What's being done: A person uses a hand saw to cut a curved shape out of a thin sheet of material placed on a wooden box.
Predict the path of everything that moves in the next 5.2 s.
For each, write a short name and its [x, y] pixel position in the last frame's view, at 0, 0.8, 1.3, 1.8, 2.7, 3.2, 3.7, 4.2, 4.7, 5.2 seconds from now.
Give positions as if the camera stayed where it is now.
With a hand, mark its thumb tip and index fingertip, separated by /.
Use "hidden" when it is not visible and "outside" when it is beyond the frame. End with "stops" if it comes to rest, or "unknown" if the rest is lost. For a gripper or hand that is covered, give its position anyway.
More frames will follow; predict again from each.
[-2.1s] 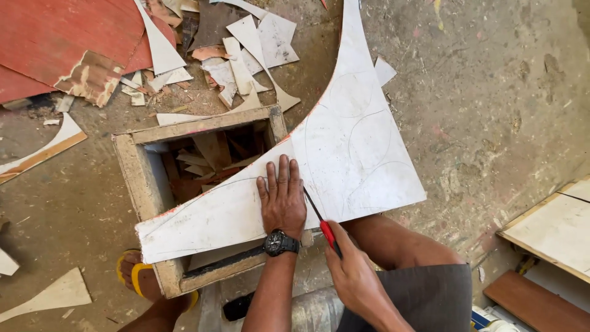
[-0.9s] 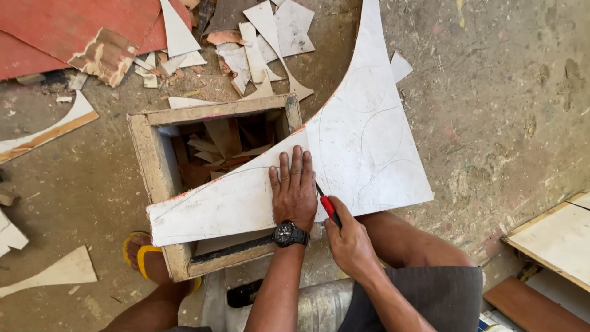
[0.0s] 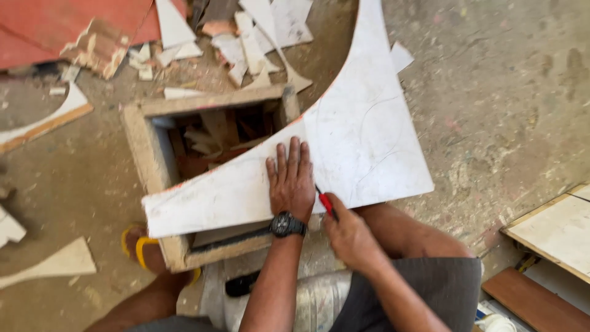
red-handled hand saw: [325, 201] [340, 229] [320, 207] [319, 196] [320, 206] [317, 199] [319, 195] [352, 250] [320, 201] [318, 178]
right hand: [327, 216]/[326, 195] [341, 247]/[338, 220] [319, 223]/[320, 197] [318, 211]/[318, 189] [319, 223]/[321, 198] [315, 218]/[316, 193] [319, 209]/[319, 188] [354, 271]/[350, 244] [320, 217]/[319, 200] [319, 192]/[315, 182]

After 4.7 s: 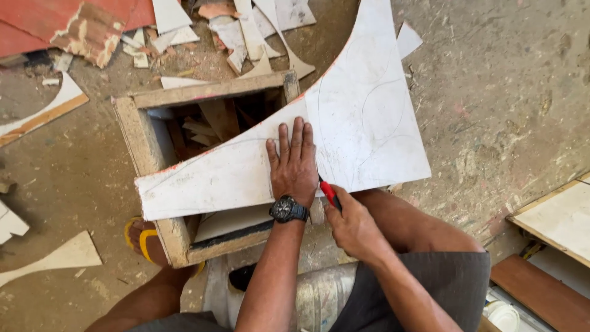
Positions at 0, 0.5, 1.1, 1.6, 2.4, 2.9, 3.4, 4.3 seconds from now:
red-handled hand saw: [326, 190] [324, 167] [334, 201] [329, 188] [334, 208] [331, 200] [353, 245] [340, 217]
right hand: [326, 207]/[325, 189] [325, 181]/[321, 171] [333, 214]/[330, 197] [331, 205]/[329, 194] [336, 225]/[330, 217] [331, 216]/[327, 212] [354, 262]/[351, 259] [340, 234]/[339, 235]

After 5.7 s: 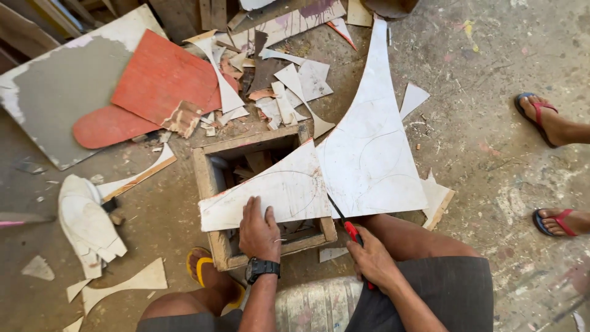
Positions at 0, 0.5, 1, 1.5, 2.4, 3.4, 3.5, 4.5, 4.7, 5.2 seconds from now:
red-handled hand saw: [350, 229] [347, 238] [385, 253] [380, 224] [345, 226] [373, 215] [365, 213] [332, 196] [330, 195] [327, 199]
small tapered white sheet piece: [277, 191] [265, 200] [261, 200] [291, 217] [293, 220] [305, 217] [304, 216] [310, 229] stops
left hand: [269, 209]/[256, 197] [237, 225]/[226, 235] [227, 215]/[228, 208] [247, 213]/[251, 202] [270, 186]/[260, 177] [279, 182]/[276, 174] [280, 181]/[281, 177] [293, 160]/[281, 157] [294, 160]/[281, 160] [297, 161]/[282, 162]
right hand: [349, 242]/[344, 231] [346, 249]/[341, 237] [380, 269]/[380, 251] [373, 245]/[379, 216] [342, 241]/[345, 225] [366, 227]/[369, 215] [360, 227]/[365, 210] [331, 208]/[335, 195] [330, 209]/[333, 193] [328, 213]/[329, 197]

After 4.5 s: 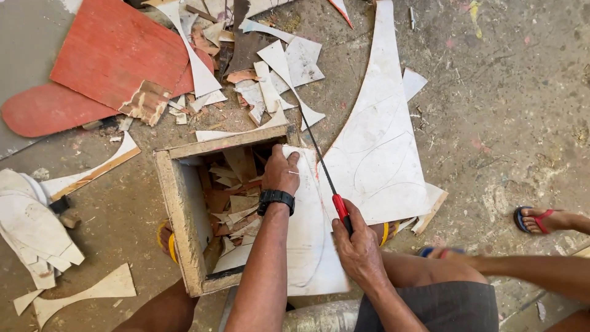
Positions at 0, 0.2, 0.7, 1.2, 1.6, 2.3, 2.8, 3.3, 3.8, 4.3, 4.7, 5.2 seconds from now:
red-handled hand saw: [339, 204] [337, 202] [333, 206] [331, 206] [331, 205] [337, 214] [335, 210] [332, 208] [334, 214] [330, 204] [321, 183] [317, 173]
left hand: [295, 152]/[280, 146] [297, 152]/[281, 149] [300, 154]/[282, 151] [299, 154]/[284, 153] [301, 154]/[284, 151] [303, 155]/[290, 156] [302, 154]/[286, 151] [302, 155]/[290, 157] [303, 155]/[289, 154] [304, 153]/[292, 152] stops
right hand: [338, 220]/[343, 201] [337, 221]/[341, 198] [334, 224]/[336, 202] [332, 224]/[336, 201] [331, 227]/[337, 199] [337, 236]/[342, 207] [336, 230]/[340, 201] [334, 228]/[337, 200] [335, 232]/[337, 205] [333, 223]/[332, 196] [322, 201]/[323, 175] [317, 189]/[319, 165]

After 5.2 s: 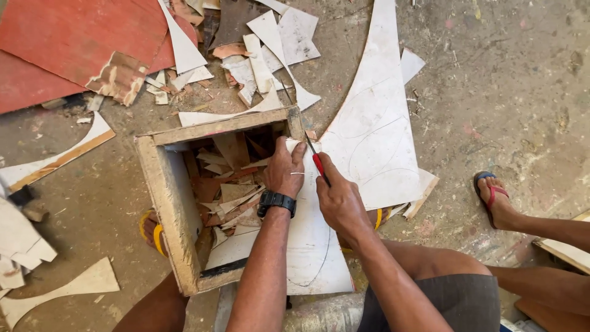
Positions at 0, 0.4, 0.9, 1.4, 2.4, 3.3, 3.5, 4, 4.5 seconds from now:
red-handled hand saw: [319, 163] [332, 194] [324, 176] [317, 167] [318, 171] [319, 172] [326, 192] [318, 172] [321, 174]
left hand: [303, 142]/[291, 142] [302, 140]/[288, 141] [301, 141]/[290, 142] [299, 141]/[278, 124] [296, 129]/[284, 140] stops
right hand: [320, 181]/[321, 155] [334, 213]/[334, 184] [326, 196]/[325, 167] [320, 186]/[321, 159] [321, 195]/[324, 166] [323, 194]/[321, 164] [327, 218]/[330, 184] [321, 194]/[322, 164] [323, 196]/[322, 167]

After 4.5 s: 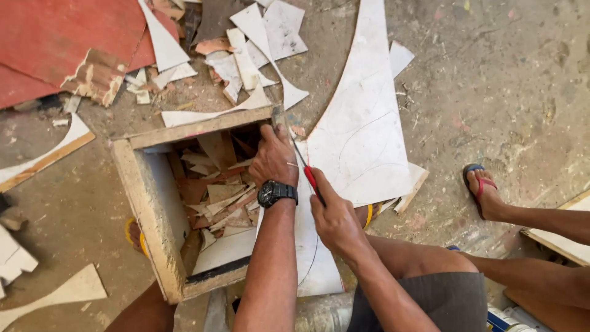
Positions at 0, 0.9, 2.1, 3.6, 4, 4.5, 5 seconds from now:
red-handled hand saw: [311, 175] [309, 181] [308, 182] [333, 237] [318, 205] [315, 197] [321, 221]
left hand: [282, 128]/[273, 137] [284, 130]/[274, 136] [284, 130]/[268, 125] [284, 197]/[290, 160] [298, 212]/[290, 161] stops
right hand: [314, 199]/[312, 168] [310, 203]/[311, 171] [311, 207]/[313, 175] [337, 268]/[335, 226] [322, 230]/[320, 193] [315, 220]/[316, 187] [323, 247]/[323, 210]

